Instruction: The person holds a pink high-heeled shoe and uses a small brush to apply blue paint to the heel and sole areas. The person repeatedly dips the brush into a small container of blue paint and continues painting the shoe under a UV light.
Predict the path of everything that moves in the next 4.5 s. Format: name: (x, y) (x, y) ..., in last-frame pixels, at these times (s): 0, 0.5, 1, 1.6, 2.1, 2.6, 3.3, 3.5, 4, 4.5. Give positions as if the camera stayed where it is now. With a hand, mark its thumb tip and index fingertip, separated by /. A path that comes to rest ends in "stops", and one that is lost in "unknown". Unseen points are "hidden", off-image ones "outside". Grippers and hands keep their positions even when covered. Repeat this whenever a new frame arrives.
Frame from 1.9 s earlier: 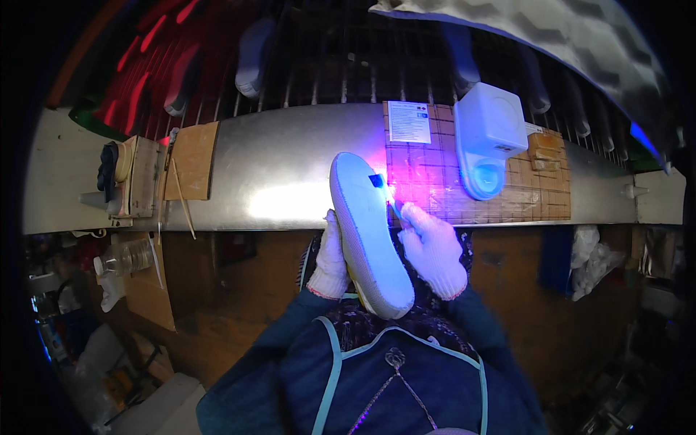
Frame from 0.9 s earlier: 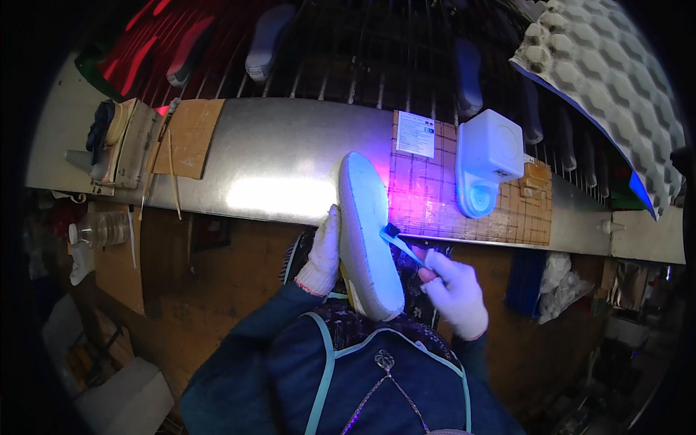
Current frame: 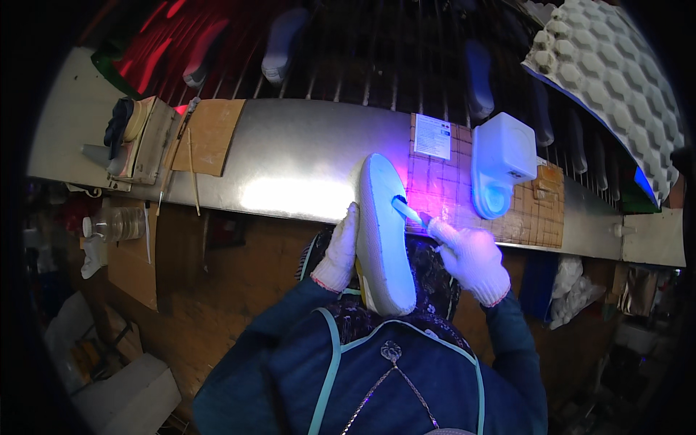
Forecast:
light knit shoe with white sole: (384, 234) (381, 235) (376, 234) (364, 233) (306, 122) (213, 149) (232, 192) (260, 211) (348, 216) (447, 207)
small brush with dark bristles: (416, 216) (430, 217) (408, 200) (433, 265) (505, 211) (513, 207) (507, 212) (506, 211) (504, 220) (497, 207)
left hand: (346, 204)/(373, 206) (344, 202)/(376, 208) (340, 204)/(369, 207) (325, 206)/(360, 205) (247, 169)/(295, 80) (278, 161)/(265, 95) (311, 148)/(301, 128) (300, 147)/(301, 130) (364, 153)/(359, 133) (434, 174)/(449, 167)
right hand: (442, 250)/(430, 227) (449, 228)/(439, 223) (415, 205)/(416, 200) (440, 271)/(446, 270) (513, 225)/(515, 223) (521, 221)/(524, 222) (510, 225)/(513, 222) (506, 223)/(509, 218) (508, 229)/(506, 228) (497, 226)/(507, 214)

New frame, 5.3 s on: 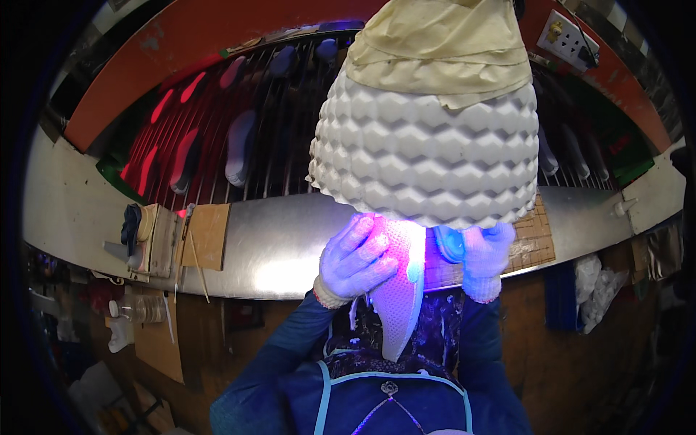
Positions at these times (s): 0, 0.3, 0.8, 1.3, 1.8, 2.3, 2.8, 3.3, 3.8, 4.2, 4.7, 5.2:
light knit shoe with white sole: (400, 272) (401, 271) (405, 275) (401, 267) (396, 257) (392, 249) (396, 245) (383, 238) (379, 233) (375, 218) (375, 211) (378, 197)
small brush with dark bristles: (457, 235) (460, 238) (472, 228) (447, 236) (439, 247) (435, 260) (438, 231) (428, 264) (423, 228) (430, 253) (435, 251) (440, 248)
left hand: (383, 266)/(393, 261) (384, 267)/(395, 262) (389, 268)/(401, 264) (387, 259)/(400, 254) (381, 245)/(394, 239) (378, 233)/(389, 222) (380, 215)/(384, 203) (351, 208)/(348, 209) (349, 212)/(347, 209) (352, 202)/(349, 183) (347, 202)/(353, 179) (352, 203)/(350, 172)
right hand: (457, 217)/(459, 215) (454, 236)/(457, 232) (465, 228)/(468, 220) (462, 248)/(468, 241) (466, 256)/(463, 241) (453, 267)/(456, 258) (447, 258)/(444, 243) (434, 282)/(442, 286) (437, 256)/(440, 243) (438, 271)/(446, 269) (440, 269)/(446, 263) (440, 261)/(447, 249)

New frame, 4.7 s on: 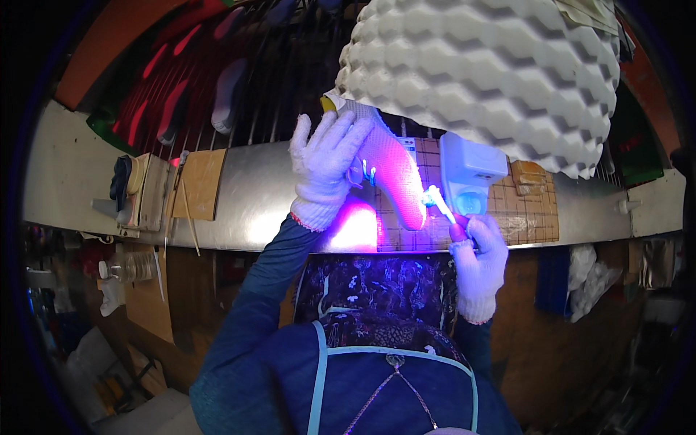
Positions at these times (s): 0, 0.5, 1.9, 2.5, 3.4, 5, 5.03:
light knit shoe with white sole: (386, 161) (389, 147) (410, 152) (425, 165) (402, 222) (388, 224) (388, 223)
small brush with dark bristles: (446, 211) (452, 208) (478, 171) (483, 161) (487, 217) (449, 214) (450, 213)
left hand: (356, 149)/(366, 124) (360, 151)/(361, 118) (371, 158)/(371, 124) (399, 221)/(393, 167) (384, 252)/(401, 204) (386, 234)/(370, 186) (386, 236)/(370, 184)
right hand: (450, 230)/(457, 225) (452, 222)/(459, 211) (484, 190)/(487, 181) (483, 178)/(491, 171) (491, 235)/(495, 233) (448, 220)/(463, 210) (449, 220)/(464, 208)

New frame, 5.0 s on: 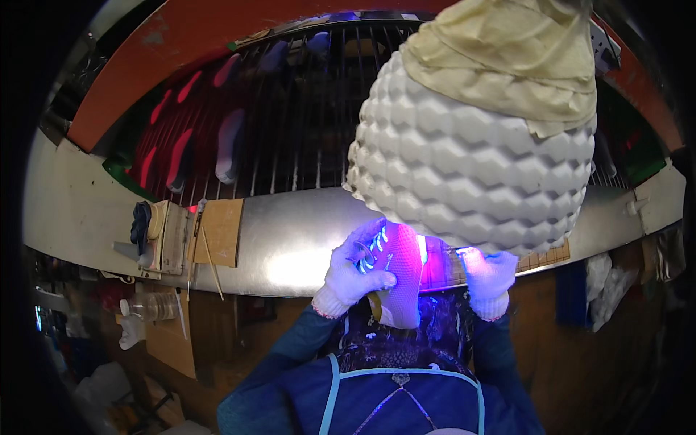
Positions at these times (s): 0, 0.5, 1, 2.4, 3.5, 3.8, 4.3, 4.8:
light knit shoe with white sole: (398, 266) (405, 263) (415, 264) (407, 248) (401, 250) (400, 247) (405, 250) (401, 239)
small brush with dark bristles: (458, 250) (463, 236) (467, 220) (451, 245) (458, 274) (449, 260) (449, 227) (451, 250)
left hand: (397, 280)/(379, 230) (399, 292)/(385, 229) (406, 278)/(399, 225) (386, 219)/(402, 206) (382, 224)/(377, 210) (388, 231)/(374, 202) (398, 243)/(381, 208) (393, 226)/(386, 206)
right hand: (457, 257)/(471, 244) (470, 229)/(501, 201) (471, 236)/(483, 228) (460, 250)/(467, 245) (466, 287)/(481, 295) (458, 276)/(469, 277) (457, 243)/(466, 242) (459, 266)/(467, 260)

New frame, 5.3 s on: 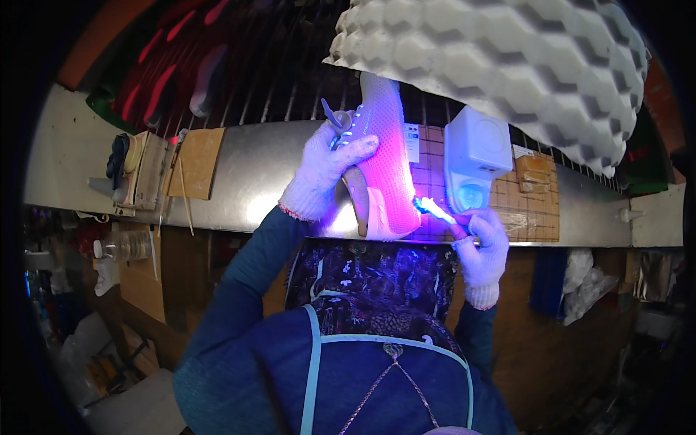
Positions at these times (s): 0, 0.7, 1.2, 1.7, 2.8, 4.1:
light knit shoe with white sole: (384, 161) (392, 156) (394, 148) (403, 144) (425, 223) (416, 234)
small brush with dark bristles: (443, 215) (460, 207) (466, 191) (477, 177) (473, 183) (460, 196)
left hand: (374, 140)/(369, 127) (365, 124)/(382, 126) (364, 121)/(383, 125) (370, 123)/(388, 131) (399, 229)/(419, 263) (405, 241)/(434, 282)
right hand: (455, 228)/(461, 221) (471, 220)/(482, 214) (479, 209)/(489, 201) (494, 193)/(504, 184) (490, 189)/(496, 179) (479, 209)/(482, 203)

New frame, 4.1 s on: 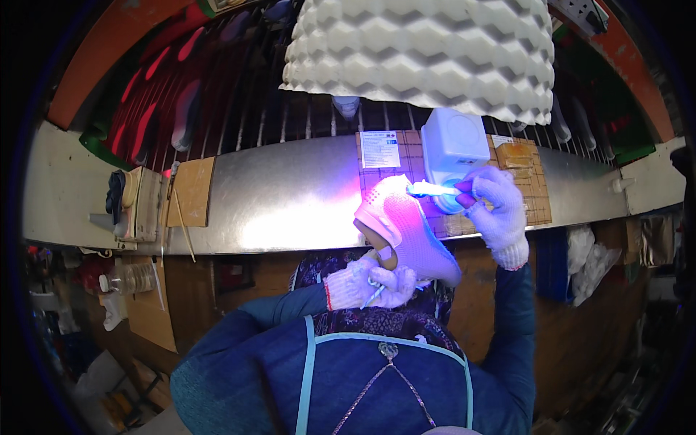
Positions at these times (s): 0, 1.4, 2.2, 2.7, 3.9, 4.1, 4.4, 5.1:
light knit shoe with white sole: (405, 234) (363, 156) (364, 159) (363, 152) (362, 151) (357, 164) (357, 191) (252, 105)
small brush with dark bristles: (440, 190) (444, 176) (435, 160) (438, 164) (454, 152) (441, 171) (438, 150) (365, 179)
left hand: (395, 243)/(429, 278) (331, 132)/(347, 138) (324, 127)/(335, 132) (327, 129)/(337, 136) (334, 131)/(367, 147) (326, 128)/(371, 135) (336, 144)/(371, 142) (243, 119)/(255, 111)
right hand: (460, 200)/(462, 194) (459, 195)/(468, 189) (453, 186)/(462, 179) (453, 185)/(459, 179) (475, 166)/(476, 158) (447, 194)/(455, 188) (438, 160)/(443, 146) (374, 196)/(371, 198)

